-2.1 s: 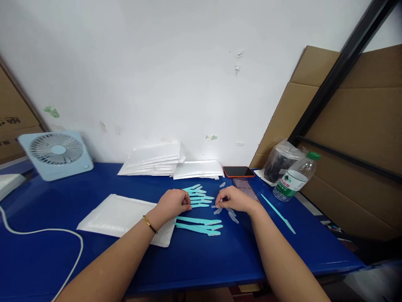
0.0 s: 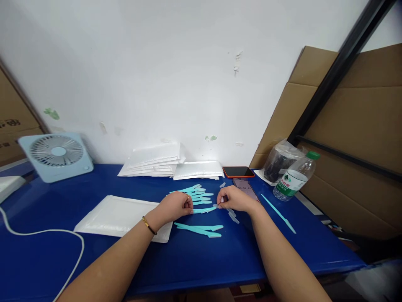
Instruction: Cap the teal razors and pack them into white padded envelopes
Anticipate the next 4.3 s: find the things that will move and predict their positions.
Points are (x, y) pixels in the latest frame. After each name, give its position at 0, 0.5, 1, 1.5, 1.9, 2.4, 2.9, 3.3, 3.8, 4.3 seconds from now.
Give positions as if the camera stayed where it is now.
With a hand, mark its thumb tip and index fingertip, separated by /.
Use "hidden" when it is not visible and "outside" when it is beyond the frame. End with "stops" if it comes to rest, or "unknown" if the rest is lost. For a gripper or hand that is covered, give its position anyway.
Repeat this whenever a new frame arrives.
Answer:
teal razor: (200, 211) (196, 210) (196, 210) (201, 208) (202, 196) (205, 189) hidden hidden hidden hidden
teal razor: (200, 232) (200, 232) (200, 232) (200, 232) (200, 232) (200, 232) (200, 232) (204, 223) (200, 191) (203, 191)
clear razor cap: (235, 219) (235, 219) (235, 219) (235, 219) (235, 219) (235, 219) (232, 221) (217, 193) (216, 185) (213, 186)
left hand: (193, 212)/(191, 212) (190, 192)/(187, 199) (192, 194)/(190, 201) (196, 212)/(195, 209) (193, 199)/(192, 202) (195, 194)/(193, 199) (197, 207)/(197, 203) (200, 224)/(199, 223) (196, 194)/(194, 197) (196, 195)/(194, 197)
right hand: (219, 208)/(219, 207) (216, 194)/(213, 195) (209, 198)/(205, 200) (230, 206)/(230, 204) (219, 193)/(217, 190) (218, 182)/(218, 181) (236, 224)/(229, 215) (220, 198)/(218, 195) (220, 181)/(220, 180) (216, 183)/(219, 184)

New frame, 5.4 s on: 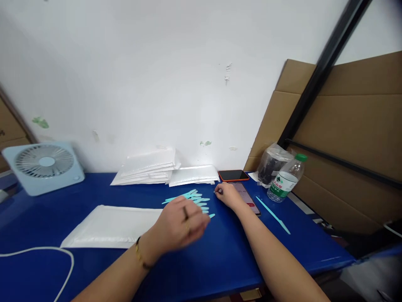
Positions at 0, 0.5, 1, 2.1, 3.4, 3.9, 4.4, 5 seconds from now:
bunch of teal razors: (193, 200) (193, 200) (193, 200) (199, 208) (215, 212) (206, 246) outside outside
teal razor: (200, 235) (200, 235) (200, 235) (200, 220) hidden hidden hidden hidden
clear razor cap: (215, 192) (218, 201) (220, 205) hidden hidden hidden hidden hidden
right hand: (218, 193)/(216, 193) (220, 203)/(221, 201) (224, 205)/(223, 205) (214, 221)/(207, 202) (204, 189)/(205, 189) unknown

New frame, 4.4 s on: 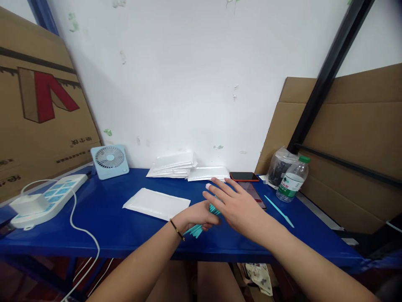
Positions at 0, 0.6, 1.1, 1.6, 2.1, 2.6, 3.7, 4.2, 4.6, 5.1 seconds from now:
white padded envelope: (157, 205) (157, 205) (161, 212) (171, 198) (184, 220) (184, 217) (198, 191) (203, 234) (202, 233) (203, 230)
bunch of teal razors: (205, 219) (220, 223) (234, 212) (240, 199) (231, 209) (226, 219) hidden hidden hidden hidden
left hand: (222, 224)/(220, 217) (211, 215)/(210, 217) (175, 254)/(179, 207) (152, 192)/(152, 185) (175, 250)/(194, 204) (184, 226)/(191, 214) (204, 193)/(205, 176) (200, 257)/(219, 220) (216, 295)/(220, 250) (233, 282)/(230, 270)
right hand: (221, 212)/(206, 200) (216, 244)/(219, 235) (227, 221)/(240, 226) (232, 209)/(233, 211) (240, 223)/(233, 222) (239, 222)/(236, 218) (229, 181)/(213, 175) (239, 259)/(234, 259) (239, 252)/(234, 252) (241, 252)/(234, 253)

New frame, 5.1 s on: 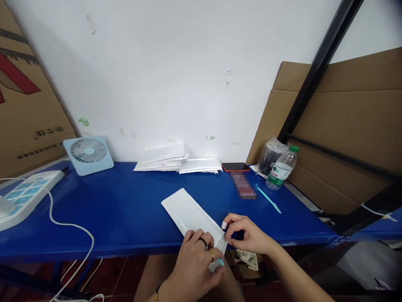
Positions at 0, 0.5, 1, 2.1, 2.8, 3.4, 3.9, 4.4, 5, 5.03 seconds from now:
white padded envelope: (193, 225) (195, 226) (189, 220) (142, 176) (143, 176) (140, 180) stops
white padded envelope: (200, 164) (200, 164) (200, 164) (200, 164) (206, 159) (205, 167) (182, 176) (187, 168) (158, 171) (156, 170)
left hand: (224, 271)/(222, 260) (205, 250)/(212, 243) (202, 249)/(211, 240) (162, 190)/(166, 180) (159, 186)/(159, 177) (205, 207)/(214, 188) (180, 166)/(172, 156) (196, 160)/(186, 147) (158, 163)/(149, 154) (157, 162)/(147, 153)
right hand: (232, 241)/(226, 243) (230, 244)/(228, 246) (215, 223)/(215, 225) (174, 171)/(176, 173) (222, 150)/(222, 151) (230, 155)/(237, 149) (217, 183)/(211, 181) (207, 180)/(204, 182) (215, 175)/(215, 183) (214, 175)/(214, 183)

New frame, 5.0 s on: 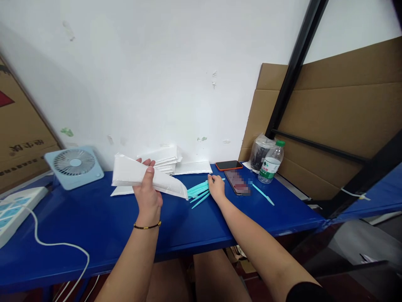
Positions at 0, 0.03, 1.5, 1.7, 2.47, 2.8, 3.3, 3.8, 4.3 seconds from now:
white padded envelope: (151, 177) (149, 176) (142, 181) stops
teal razor: hidden hidden (207, 160) (205, 160) (197, 179) (194, 181) (198, 184) stops
teal razor: hidden hidden hidden hidden (198, 196) (198, 196) (196, 195) (199, 184) (201, 186)
left hand: (150, 168)/(140, 160) (149, 168)/(139, 159) (187, 187)/(183, 175) (201, 220)/(201, 188) (192, 185)/(191, 185) (186, 185)/(188, 184) (193, 181)/(194, 182) (193, 186)/(192, 188) (195, 185)/(196, 183)
right hand: (209, 175)/(210, 183) (209, 175)/(210, 183) (212, 170)/(210, 167) (211, 168)/(208, 169) (207, 182)/(199, 173) (214, 182)/(207, 175) (208, 192)/(209, 190) (212, 185)/(214, 184) (218, 196)/(218, 194)

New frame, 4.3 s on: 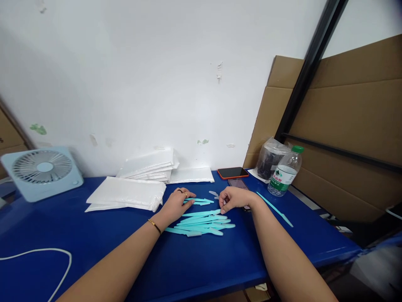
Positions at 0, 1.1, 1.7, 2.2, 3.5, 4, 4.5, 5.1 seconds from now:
teal razor: (202, 213) (200, 209) (203, 200) (203, 200) hidden hidden hidden hidden
teal razor: hidden hidden hidden (202, 220) (204, 208) stops
left hand: (194, 198)/(195, 195) (193, 197)/(195, 192) (195, 201)/(193, 204) (194, 201)/(196, 198) (196, 209)/(192, 211) (201, 221)/(197, 218) (197, 205)/(192, 204) (196, 199)/(198, 195)
right hand: (223, 215)/(223, 210) (216, 209)/(217, 206) (218, 202)/(219, 200) (221, 214)/(222, 210) (219, 210)/(220, 208) (219, 226)/(219, 222) (224, 204)/(225, 203) (225, 219)/(222, 217)

